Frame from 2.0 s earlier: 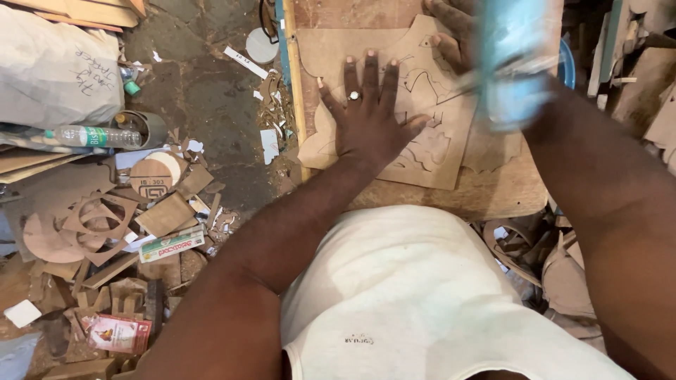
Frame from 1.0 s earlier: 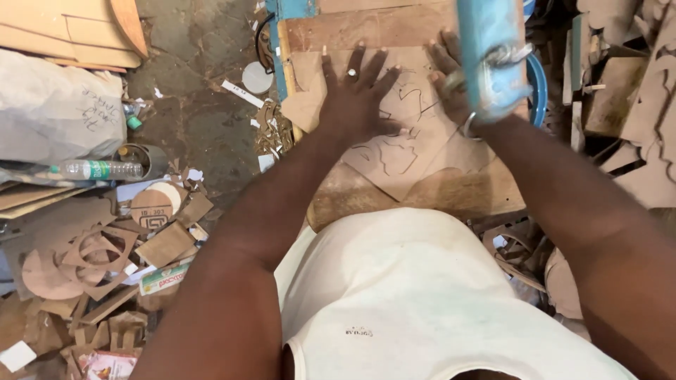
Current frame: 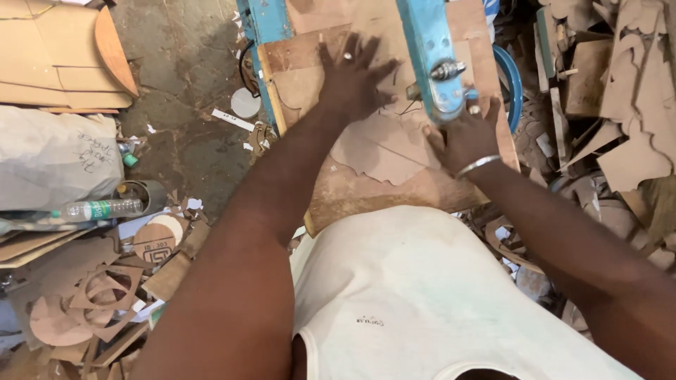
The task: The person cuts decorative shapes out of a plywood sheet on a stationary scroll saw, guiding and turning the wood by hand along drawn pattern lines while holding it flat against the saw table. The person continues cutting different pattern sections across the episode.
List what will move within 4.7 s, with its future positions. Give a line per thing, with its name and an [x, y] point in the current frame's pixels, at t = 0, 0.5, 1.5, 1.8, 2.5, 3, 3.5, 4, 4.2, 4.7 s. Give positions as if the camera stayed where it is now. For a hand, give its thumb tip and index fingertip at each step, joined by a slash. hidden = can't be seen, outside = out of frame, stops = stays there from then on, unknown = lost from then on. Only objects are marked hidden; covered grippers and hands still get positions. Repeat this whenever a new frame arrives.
patterned plywood sheet with scalloped edge: [407, 72] [432, 100] [423, 97] [438, 106] [438, 107] [433, 102] [431, 99] [430, 97] stops
left hand: [395, 100]/[399, 61] [423, 88]/[427, 46] [417, 87]/[412, 48] [430, 90]/[435, 51] [424, 84]/[423, 55] [423, 88]/[419, 53] [421, 87]/[419, 51] [419, 83]/[415, 48] [417, 81]/[412, 46] [415, 80]/[403, 44]
right hand: [427, 129]/[440, 109] [416, 180]/[430, 146] [424, 173]/[429, 127] [411, 176]/[427, 131] [414, 178]/[430, 127] [421, 178]/[432, 128] [425, 176]/[434, 126] [422, 147]/[435, 112] [424, 138]/[438, 108] [429, 134]/[434, 100]

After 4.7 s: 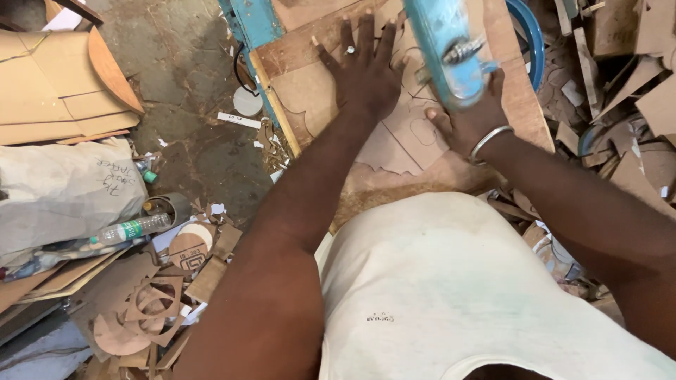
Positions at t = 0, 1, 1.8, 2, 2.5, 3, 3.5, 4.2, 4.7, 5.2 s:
patterned plywood sheet with scalloped edge: [420, 70] [419, 55] [406, 53] [402, 52] [389, 59] [371, 67] [359, 78] [358, 101] [361, 109] [361, 114]
left hand: [405, 58]/[388, 20] [397, 74]/[387, 37] [397, 97]/[395, 59] [409, 121]/[399, 67] [412, 136]/[398, 76] [403, 128]/[388, 77] [382, 104]/[386, 78] [390, 113]/[388, 70] [392, 113]/[384, 74] [387, 117]/[374, 79]
right hand: [429, 113]/[431, 74] [429, 100]/[423, 72] [438, 92]/[442, 61] [437, 95]/[444, 63] [429, 101]/[439, 82] [426, 91]/[423, 56] [421, 86]/[404, 53] [421, 75]/[408, 49] [421, 118]/[440, 76] [409, 136]/[432, 77]

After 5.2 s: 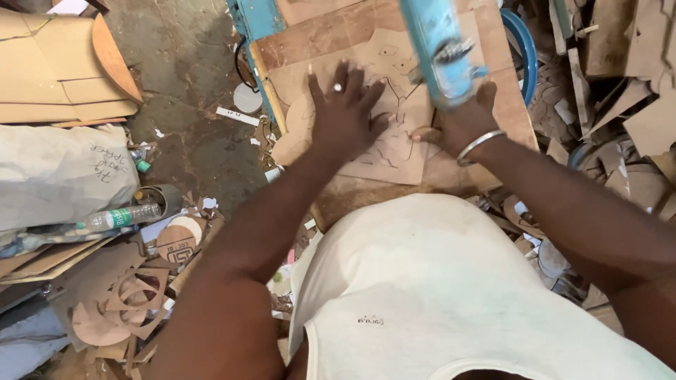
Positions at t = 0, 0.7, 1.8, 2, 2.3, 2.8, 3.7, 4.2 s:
patterned plywood sheet with scalloped edge: [363, 112] [367, 112] [367, 110] [367, 109] [367, 108] [369, 109] [368, 106] [359, 93]
left hand: [389, 117]/[379, 78] [389, 120]/[379, 75] [391, 111]/[377, 70] [390, 111]/[378, 69] [389, 110]/[378, 69] [390, 110]/[377, 69] [394, 120]/[385, 73] [384, 113]/[388, 55]
right hand: [409, 138]/[435, 81] [420, 137]/[421, 71] [422, 132]/[421, 67] [426, 131]/[425, 70] [428, 133]/[427, 70] [423, 128]/[420, 54] [432, 106]/[432, 53] [440, 95]/[447, 73]

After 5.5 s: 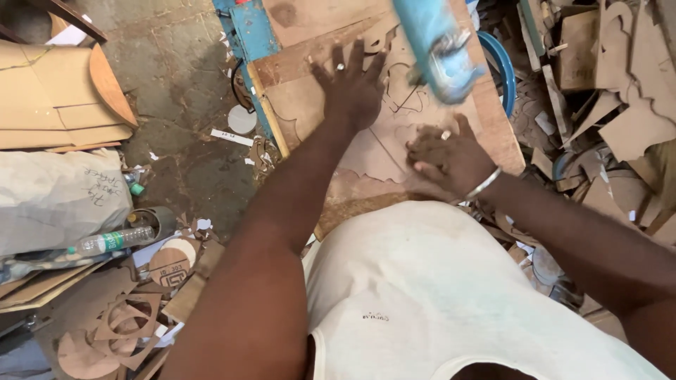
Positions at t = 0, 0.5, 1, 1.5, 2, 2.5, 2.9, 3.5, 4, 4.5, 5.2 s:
patterned plywood sheet with scalloped edge: [407, 76] [413, 89] [423, 95] [429, 105] [422, 99] [415, 91] [412, 90] [429, 100] [424, 100] [420, 97] [412, 96]
left hand: [385, 84]/[380, 52] [392, 83]/[396, 54] [398, 86]/[405, 60] [406, 89]/[416, 65] [395, 88]/[398, 66] [396, 87]/[395, 58] [391, 91]/[388, 58] [407, 94]/[409, 72] [397, 92]/[400, 71] [394, 89]/[399, 62] [391, 92]/[391, 62]
right hand: [418, 166]/[413, 157] [412, 133]/[417, 99] [404, 148]/[414, 113] [392, 163]/[409, 120] [407, 166]/[409, 120] [416, 161]/[412, 117] [420, 157]/[416, 112] [397, 182]/[409, 134] [400, 177]/[407, 133] [407, 174]/[411, 127] [420, 173]/[417, 121]

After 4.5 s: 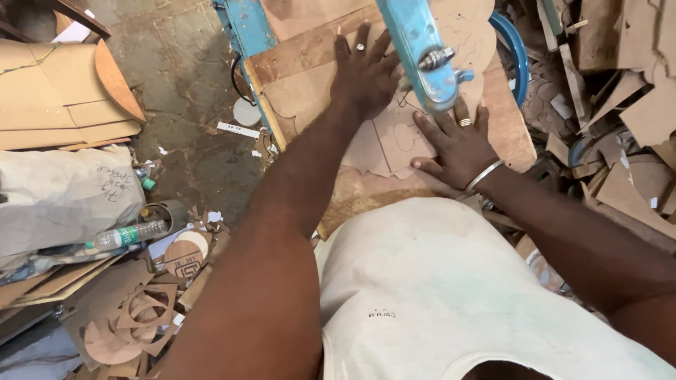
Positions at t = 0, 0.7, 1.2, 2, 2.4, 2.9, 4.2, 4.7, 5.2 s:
patterned plywood sheet with scalloped edge: [427, 82] [419, 81] [420, 75] [421, 68] [420, 64] [420, 62] [418, 56] [418, 56] [415, 64]
left hand: [399, 74]/[404, 44] [396, 78]/[396, 44] [394, 73]/[389, 38] [389, 70]/[382, 33] [388, 69]/[378, 32] [387, 69]/[372, 34] [384, 69]/[364, 34] [386, 69]/[367, 34] [388, 69]/[378, 33]
right hand: [414, 164]/[417, 115] [428, 163]/[424, 108] [434, 155]/[425, 103] [434, 149]/[425, 93] [437, 139]/[422, 90] [439, 138]/[418, 86] [442, 132]/[417, 82] [440, 134]/[420, 83] [432, 144]/[420, 90]

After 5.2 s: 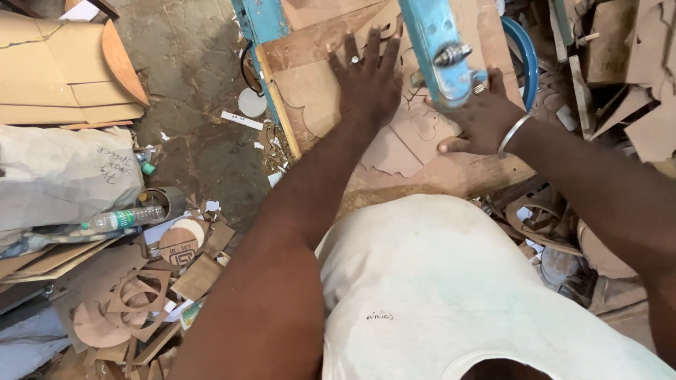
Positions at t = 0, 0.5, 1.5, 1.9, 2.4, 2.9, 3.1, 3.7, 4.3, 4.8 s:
patterned plywood sheet with scalloped edge: [427, 70] [428, 74] [421, 119] [416, 126] [415, 127] [415, 124] [416, 124] [416, 121] stops
left hand: [400, 73]/[393, 38] [412, 130]/[378, 83] [397, 66]/[394, 33] [399, 64]/[400, 36] [399, 64]/[401, 35] [399, 64]/[398, 34] stops
right hand: [439, 150]/[430, 96] [442, 121]/[434, 84] [410, 184]/[426, 147] [416, 133]/[431, 94] [413, 136]/[426, 95] [416, 134]/[425, 94] [417, 134]/[425, 95] [417, 131]/[425, 91] [420, 126]/[425, 87] [424, 124]/[426, 85]

